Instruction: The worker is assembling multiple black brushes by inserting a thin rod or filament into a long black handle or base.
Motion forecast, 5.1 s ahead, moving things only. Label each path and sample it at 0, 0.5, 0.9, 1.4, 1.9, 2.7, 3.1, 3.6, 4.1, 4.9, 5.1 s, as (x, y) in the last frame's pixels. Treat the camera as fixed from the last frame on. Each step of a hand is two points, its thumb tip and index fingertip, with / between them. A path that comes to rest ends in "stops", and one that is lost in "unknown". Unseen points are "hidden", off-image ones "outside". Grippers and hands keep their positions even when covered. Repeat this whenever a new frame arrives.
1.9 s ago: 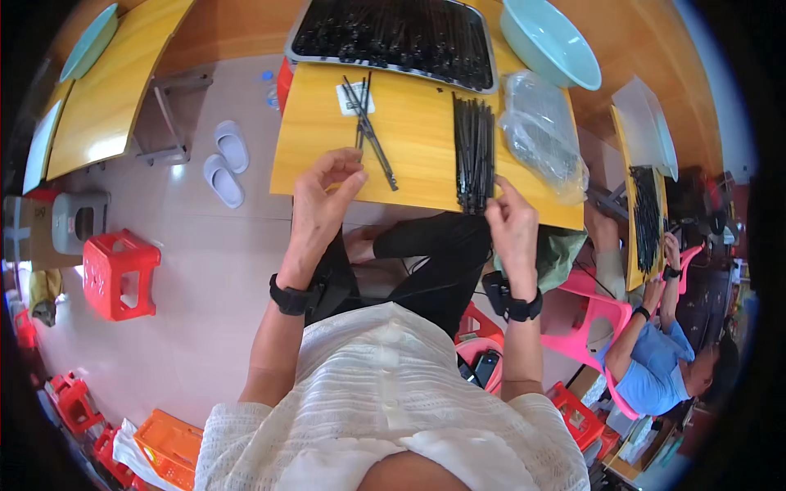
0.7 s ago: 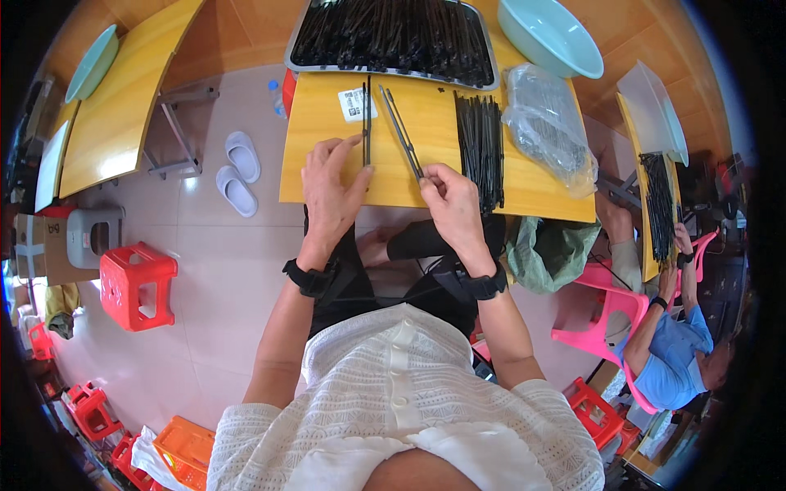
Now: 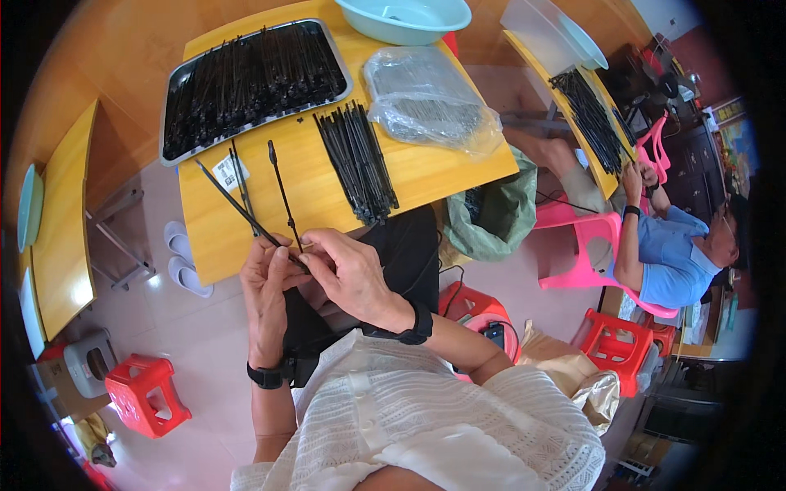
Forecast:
black hinged rib: (264, 231) (244, 236) (235, 242) (237, 243) (234, 244) (274, 225) (279, 223) (278, 227) (279, 223) (285, 226) (271, 233)
thin silver wire: hidden hidden hidden (476, 141) (464, 178) (337, 204) (349, 214) (337, 224) (333, 217) (329, 208) (330, 222)
left hand: (285, 249)/(289, 244) (276, 258)/(268, 244) (270, 264)/(263, 252) (272, 265)/(265, 253) (273, 270)/(265, 257) (309, 270)/(311, 270) (311, 265)/(308, 275) (314, 279)/(307, 250) (313, 279)/(302, 239) (318, 288)/(306, 276) (310, 284)/(302, 278)
right hand: (311, 256)/(311, 236) (491, 133)/(492, 132) (478, 129)/(479, 127) (472, 174)/(468, 154) (464, 214)/(460, 209) (319, 249)/(316, 246) (323, 249)/(320, 245) (325, 237)/(322, 231) (320, 239)/(319, 233) (318, 238)/(317, 233) (318, 245)/(316, 236)

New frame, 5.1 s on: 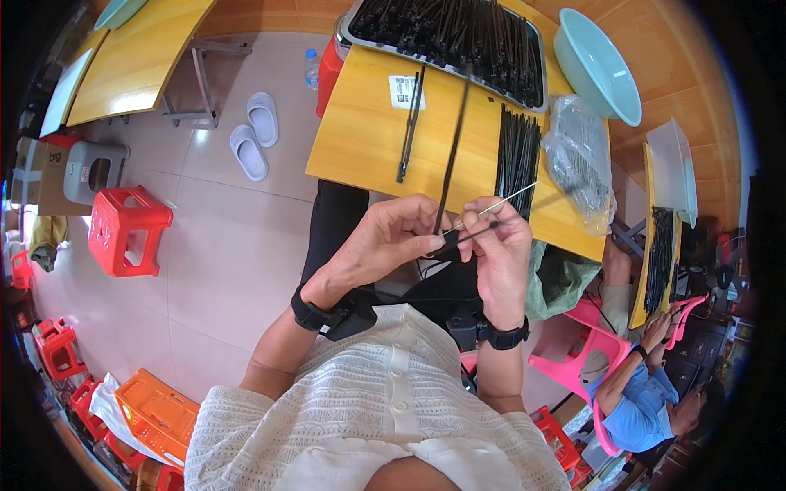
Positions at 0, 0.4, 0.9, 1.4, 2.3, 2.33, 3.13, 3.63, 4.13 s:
black hinged rib: (448, 178) (433, 183) (414, 188) (427, 191) (443, 191) (442, 191) (458, 176) (528, 178) hidden
thin silver wire: (494, 205) (498, 180) (471, 161) (487, 183) (480, 188) (479, 189) (464, 174) hidden hidden
left hand: (438, 243)/(435, 234) (436, 235)/(431, 233) (424, 222)/(422, 222) (429, 232)/(424, 233) (430, 244)/(429, 240) (429, 244)/(428, 240) (434, 239)/(438, 218) (415, 167)/(407, 146) (405, 149)/(391, 126)
right hand: (470, 216)/(470, 206) (490, 199)/(496, 180) (461, 200)/(464, 196) (480, 193)/(482, 173) (464, 200)/(489, 171) (464, 200)/(489, 171) (450, 202)/(477, 172) (530, 181)/(536, 170) (539, 190)/(543, 185)

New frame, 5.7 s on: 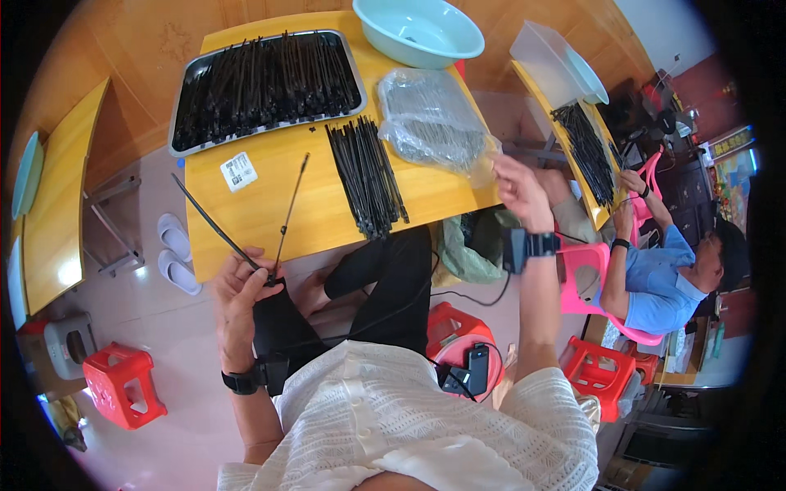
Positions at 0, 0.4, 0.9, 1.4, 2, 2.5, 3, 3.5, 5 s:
black hinged rib: (239, 250) (239, 239) (285, 239) (276, 235) (279, 232) (276, 235) (267, 239) (259, 246) (307, 232)
thin silver wire: (490, 153) (501, 201) (350, 206) (326, 209) (325, 213) (318, 214) (333, 206) (285, 195) (337, 212)
left hand: (262, 269)/(257, 251) (278, 274)/(272, 252) (326, 292)/(314, 239) (319, 288)/(306, 235) (321, 288)/(307, 236) (319, 292)/(301, 234) (313, 289)/(305, 271) (292, 276)/(292, 277) (314, 282)/(310, 278)
right hand: (497, 164)/(492, 152) (505, 229)/(496, 224) (349, 223)/(341, 211) (324, 244)/(318, 234) (323, 247)/(319, 238) (320, 248)/(315, 241) (317, 254)/(315, 242) (344, 262)/(330, 239) (327, 225)/(330, 196)

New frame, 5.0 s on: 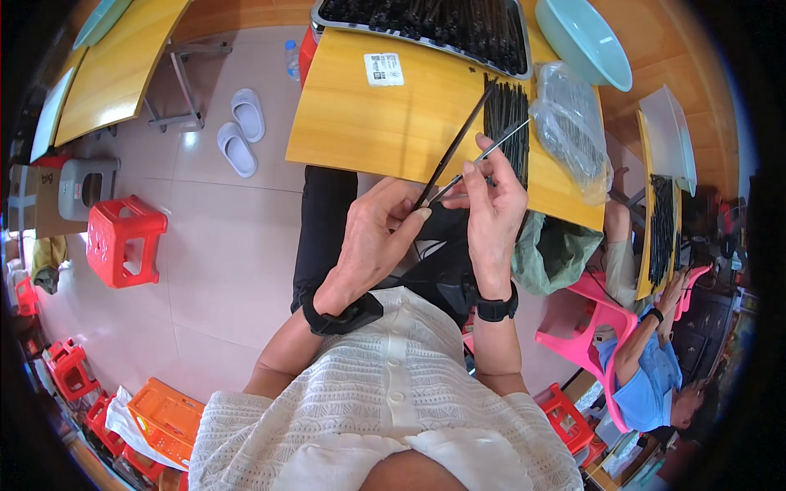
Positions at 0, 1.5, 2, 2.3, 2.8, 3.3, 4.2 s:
black hinged rib: (445, 162) (422, 162) (424, 157) (425, 154) (437, 156) (489, 116) hidden
thin silver wire: (479, 158) (462, 148) (464, 147) (460, 151) (448, 143) hidden hidden
left hand: (419, 214)/(417, 208) (422, 206)/(418, 203) (423, 204)/(418, 199) (422, 206)/(416, 201) (428, 214)/(431, 198) (445, 178)/(441, 158) (493, 110)/(481, 131)
right hand: (467, 166)/(476, 140) (447, 166)/(458, 149) (448, 167)/(461, 148) (447, 167)/(462, 141) (448, 159)/(465, 129) (482, 153)/(491, 135) (471, 166)/(503, 155)

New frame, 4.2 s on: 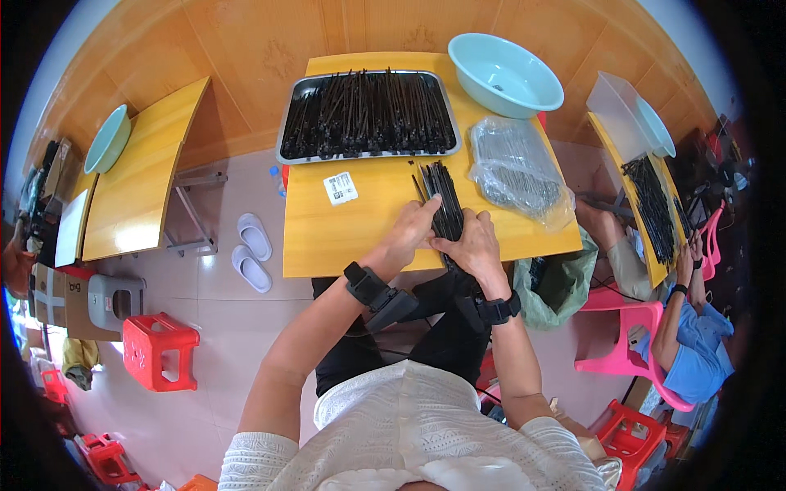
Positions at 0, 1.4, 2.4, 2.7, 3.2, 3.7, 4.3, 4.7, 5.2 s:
bundle of black ribs: (443, 206) (437, 202) (439, 202) (429, 194) (384, 170) (382, 177) (364, 177) (364, 193) (368, 192)
left hand: (436, 191)/(437, 211) (432, 207)/(441, 220) (433, 214)/(437, 216) (435, 200)/(433, 194) (418, 170)/(404, 165) (423, 188)/(400, 154) (394, 177)/(383, 174) (404, 189)/(387, 173) (401, 178)/(388, 162)
right hand: (436, 244)/(464, 224) (449, 239)/(463, 218) (449, 232)/(464, 219) (444, 236)/(453, 218) (365, 199)/(377, 163) (363, 203)/(368, 174) (375, 211)/(378, 178) (314, 155)/(328, 138) (309, 169)/(330, 150)

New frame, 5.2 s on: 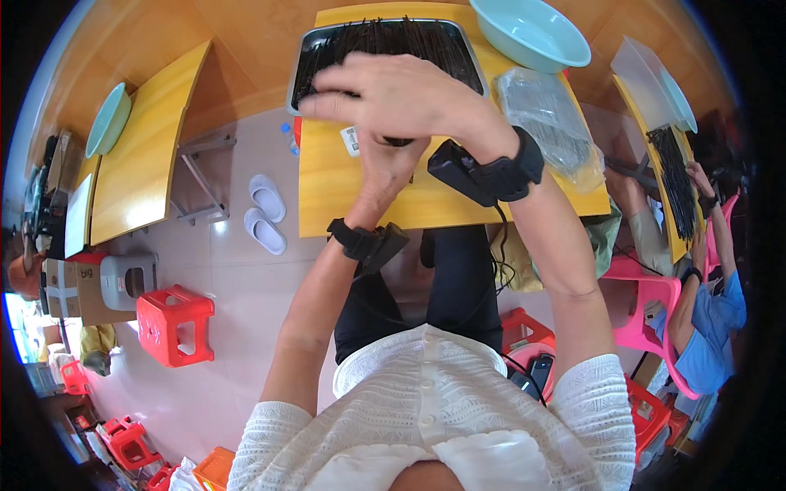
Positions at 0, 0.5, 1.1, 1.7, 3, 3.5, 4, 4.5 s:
bundle of black ribs: (394, 137) (378, 139) (591, 229) (554, 248) hidden hidden hidden hidden
left hand: (430, 123)/(414, 107) (396, 114)/(392, 116) (518, 212)/(514, 179) (495, 201)/(485, 198) (517, 213)/(504, 204) (518, 209)/(504, 203) (515, 212)/(502, 203) (521, 205)/(506, 197)
right hand: (327, 111)/(350, 94) (399, 189)/(417, 120) (581, 267)/(596, 246) (567, 230)/(565, 229) (445, 183)/(443, 181) (496, 218)/(495, 216) (516, 242)/(516, 241) (551, 245)/(550, 246)

